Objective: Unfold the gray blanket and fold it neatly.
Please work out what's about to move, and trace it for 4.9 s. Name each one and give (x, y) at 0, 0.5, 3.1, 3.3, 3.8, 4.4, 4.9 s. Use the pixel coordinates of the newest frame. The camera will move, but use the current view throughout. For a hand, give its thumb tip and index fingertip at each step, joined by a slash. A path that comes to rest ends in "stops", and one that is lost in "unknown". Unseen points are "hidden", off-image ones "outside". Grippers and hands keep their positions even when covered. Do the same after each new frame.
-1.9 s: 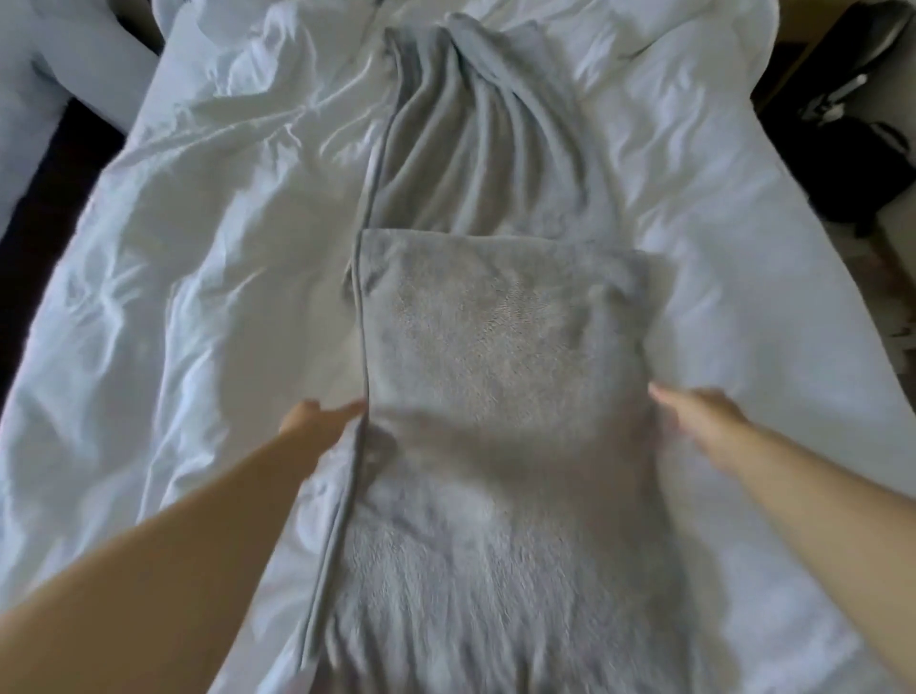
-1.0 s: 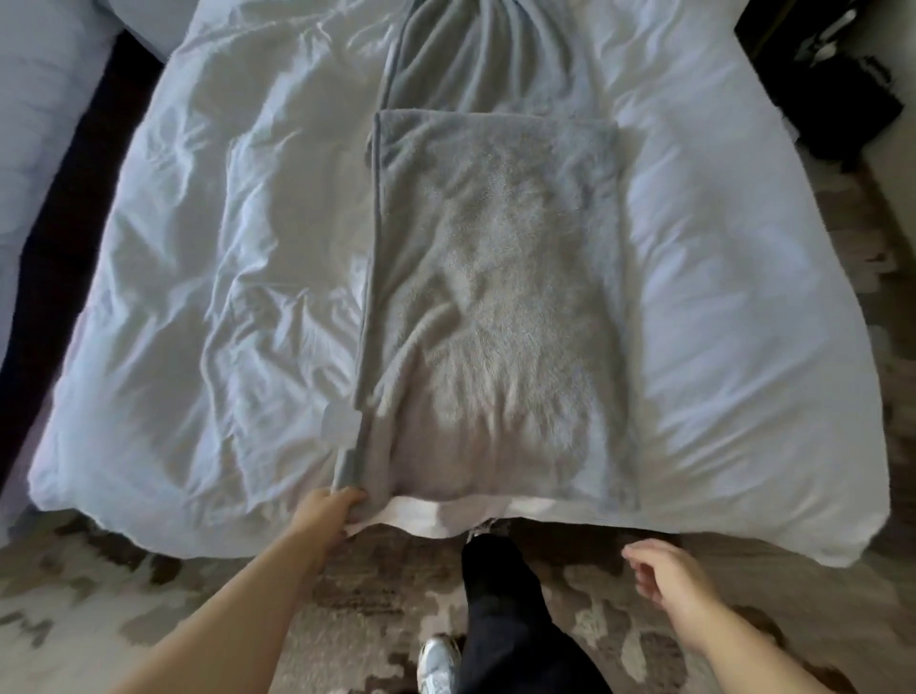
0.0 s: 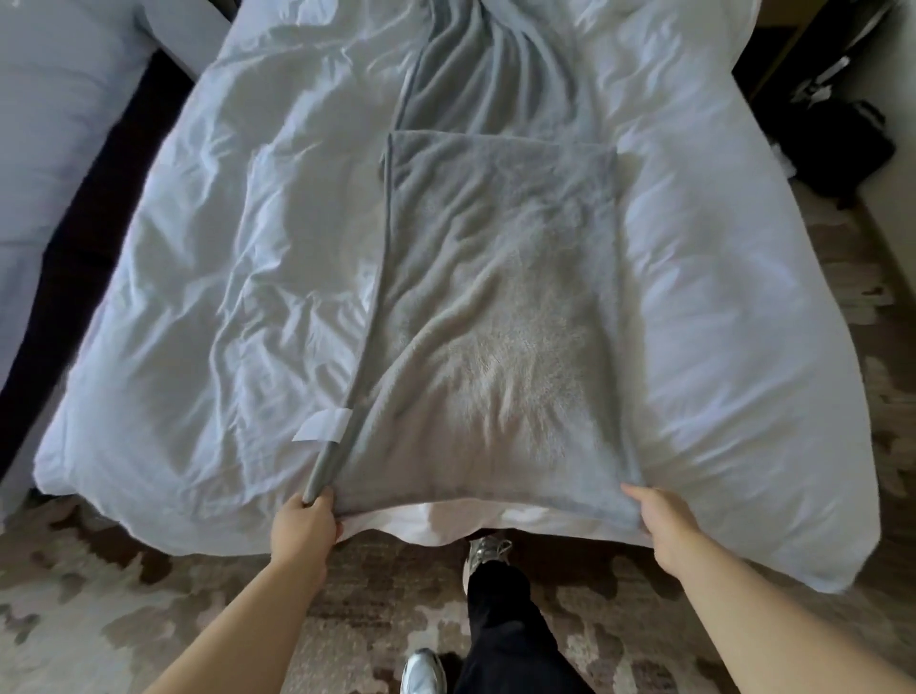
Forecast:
gray fleece blanket: (498, 258) (479, 353) (502, 285) (499, 276) (500, 294) (502, 377) (501, 332)
left hand: (322, 488)/(332, 491) (170, 589)/(164, 625) (313, 353)/(318, 347) (340, 352)/(342, 347) (329, 471)/(321, 466) (380, 509)/(410, 533) (366, 495)/(368, 499)
right hand: (622, 483)/(624, 488) (784, 668)/(801, 682) (674, 364)/(676, 369) (657, 356)/(662, 362) (658, 425)/(656, 450) (599, 532)/(574, 532) (648, 534)/(649, 531)

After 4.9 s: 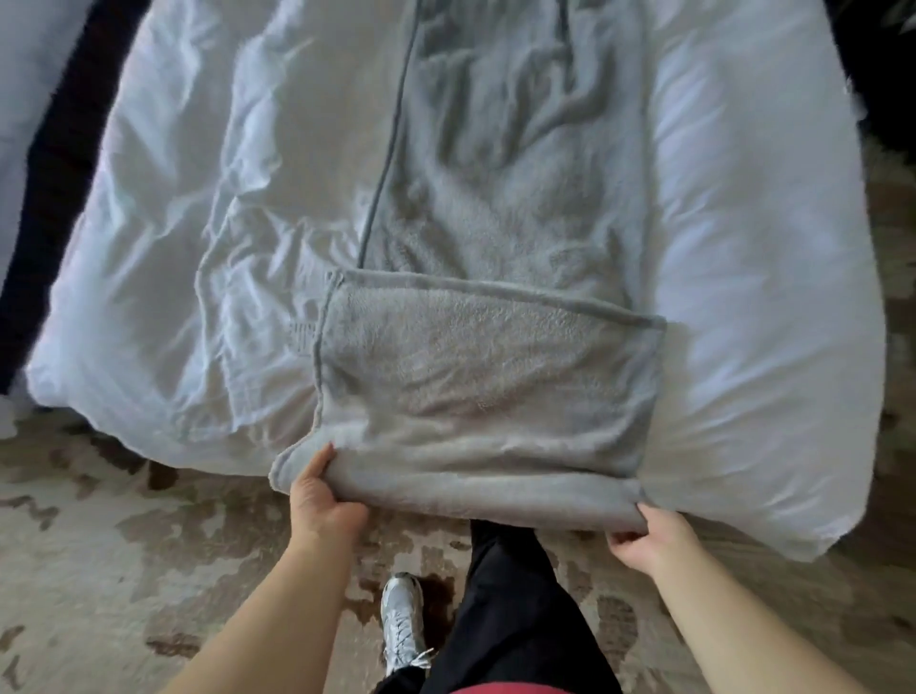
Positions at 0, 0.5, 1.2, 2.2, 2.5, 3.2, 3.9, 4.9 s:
gray fleece blanket: (504, 279) (499, 296) (480, 362) (507, 230) (507, 230) (499, 233) (448, 387) (496, 255)
left hand: (347, 438)/(351, 440) (231, 460)/(239, 455) (196, 520)/(220, 508) (348, 326)/(349, 347) (354, 379)/(349, 396) (321, 326)/(324, 344) (229, 491)/(240, 498) (357, 254)/(355, 283)
right hand: (629, 497)/(631, 493) (699, 596)/(699, 595) (745, 689)/(743, 640) (635, 351)/(626, 350) (596, 424)/(591, 447) (643, 386)/(644, 390) (619, 601)/(624, 598) (616, 280)/(608, 307)

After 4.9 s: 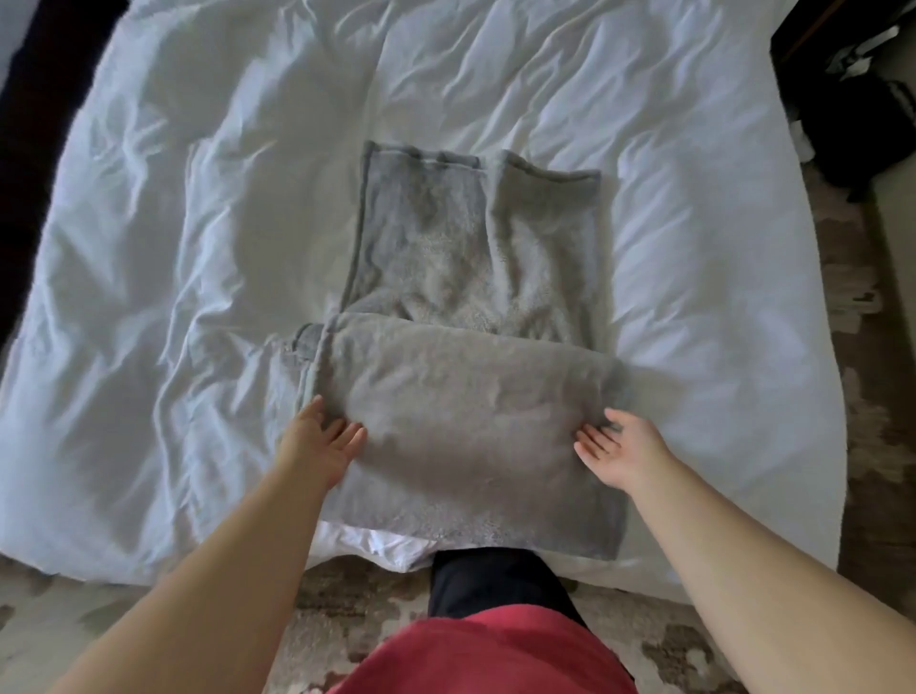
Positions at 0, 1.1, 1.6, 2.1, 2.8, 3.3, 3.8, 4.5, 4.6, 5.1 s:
gray fleece blanket: (475, 372) (472, 373) (447, 436) (419, 673) (446, 536) (455, 455) (442, 454) (439, 402) (442, 390) (445, 377)
left hand: (331, 398)/(330, 415) (328, 447)/(324, 473) (179, 470)/(203, 446) outside (227, 467)/(248, 452) (313, 436)/(293, 438) (330, 403)/(314, 419) (314, 341)/(312, 335) (296, 339)/(293, 327) (298, 312)/(296, 310)
right hand: (597, 410)/(590, 424) (575, 517)/(571, 514) (702, 524)/(707, 503) outside (640, 464)/(631, 477) (572, 404)/(583, 411) (562, 392)/(557, 404) (559, 333)/(553, 340) (579, 319)/(566, 318) (572, 306)/(572, 319)

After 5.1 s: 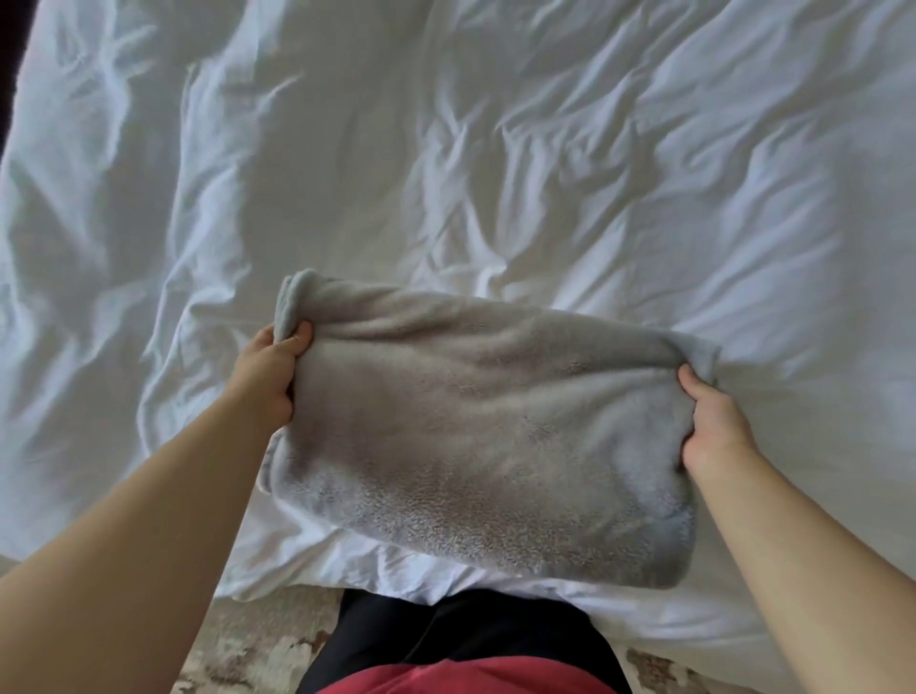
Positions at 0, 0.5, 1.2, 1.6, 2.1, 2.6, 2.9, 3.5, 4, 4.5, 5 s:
gray fleece blanket: (490, 429) (475, 428) (488, 425) (480, 427) (489, 427) (489, 427) (485, 427) (434, 448) (382, 438) (399, 429) (370, 438)
left hand: (315, 321)/(313, 314) (421, 390)/(411, 351) (302, 462)/(274, 441) (282, 478)/(292, 473) (418, 416)/(403, 371) (457, 448)/(451, 402) (537, 536)/(536, 474) (470, 483)/(497, 487) (299, 507)/(293, 471) (325, 526)/(310, 474) (299, 541)/(315, 492)
right hand: (664, 360)/(657, 370) (474, 377)/(484, 333) (443, 384)/(463, 331) (408, 414)/(423, 364) (443, 411)/(459, 365) (644, 472)/(682, 468) (649, 490)/(639, 494) (492, 493)/(491, 468) (301, 470)/(301, 430) (466, 409)/(433, 333) (323, 339)/(306, 337)

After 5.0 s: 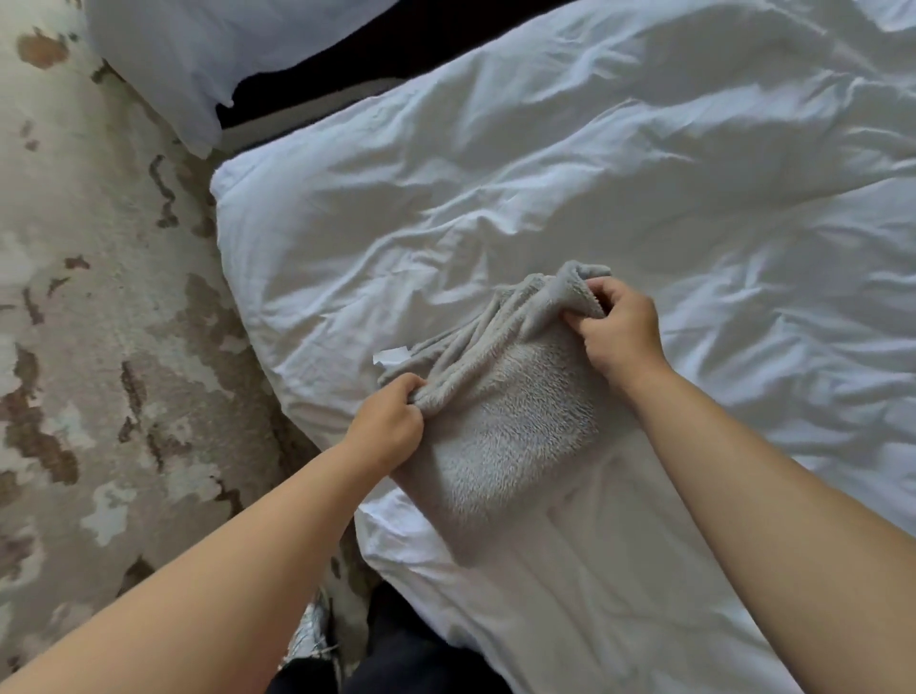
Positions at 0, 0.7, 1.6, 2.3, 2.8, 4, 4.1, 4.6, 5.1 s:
gray fleece blanket: (501, 401) (527, 402) (503, 390) (512, 390) (514, 389) (496, 389) stops
left hand: (403, 408)/(439, 392) (434, 374)/(468, 372) (491, 409)/(473, 357) (482, 399)/(468, 355) (481, 399)/(468, 353) (449, 393)/(418, 350) (420, 393)/(367, 370) (413, 385)/(388, 343) (475, 402)/(448, 362)
right hand: (563, 311)/(563, 299) (607, 312)/(594, 311) (484, 371)/(474, 337) (654, 393)/(642, 386) (611, 333)/(618, 322) (520, 341)/(524, 295) (540, 304)/(572, 262) (541, 298)/(571, 258) (484, 339)/(479, 296)

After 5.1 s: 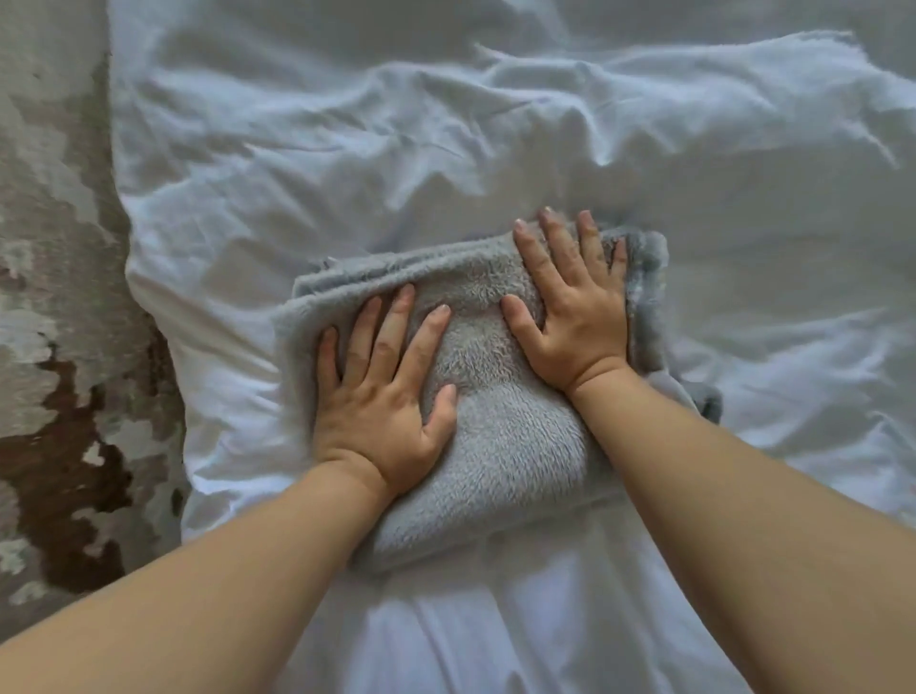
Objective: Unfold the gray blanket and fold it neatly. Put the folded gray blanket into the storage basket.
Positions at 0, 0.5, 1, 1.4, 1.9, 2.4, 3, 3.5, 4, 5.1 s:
gray fleece blanket: (487, 389) (487, 389) (510, 387) (508, 394) outside hidden hidden hidden hidden hidden
left hand: (449, 385)/(431, 306) (462, 370)/(440, 284) (525, 289)/(475, 237) (531, 321)/(462, 310) unknown
right hand: (501, 293)/(517, 224) (511, 266)/(531, 204) (624, 505)/(609, 524) (568, 444)/(539, 454) unknown

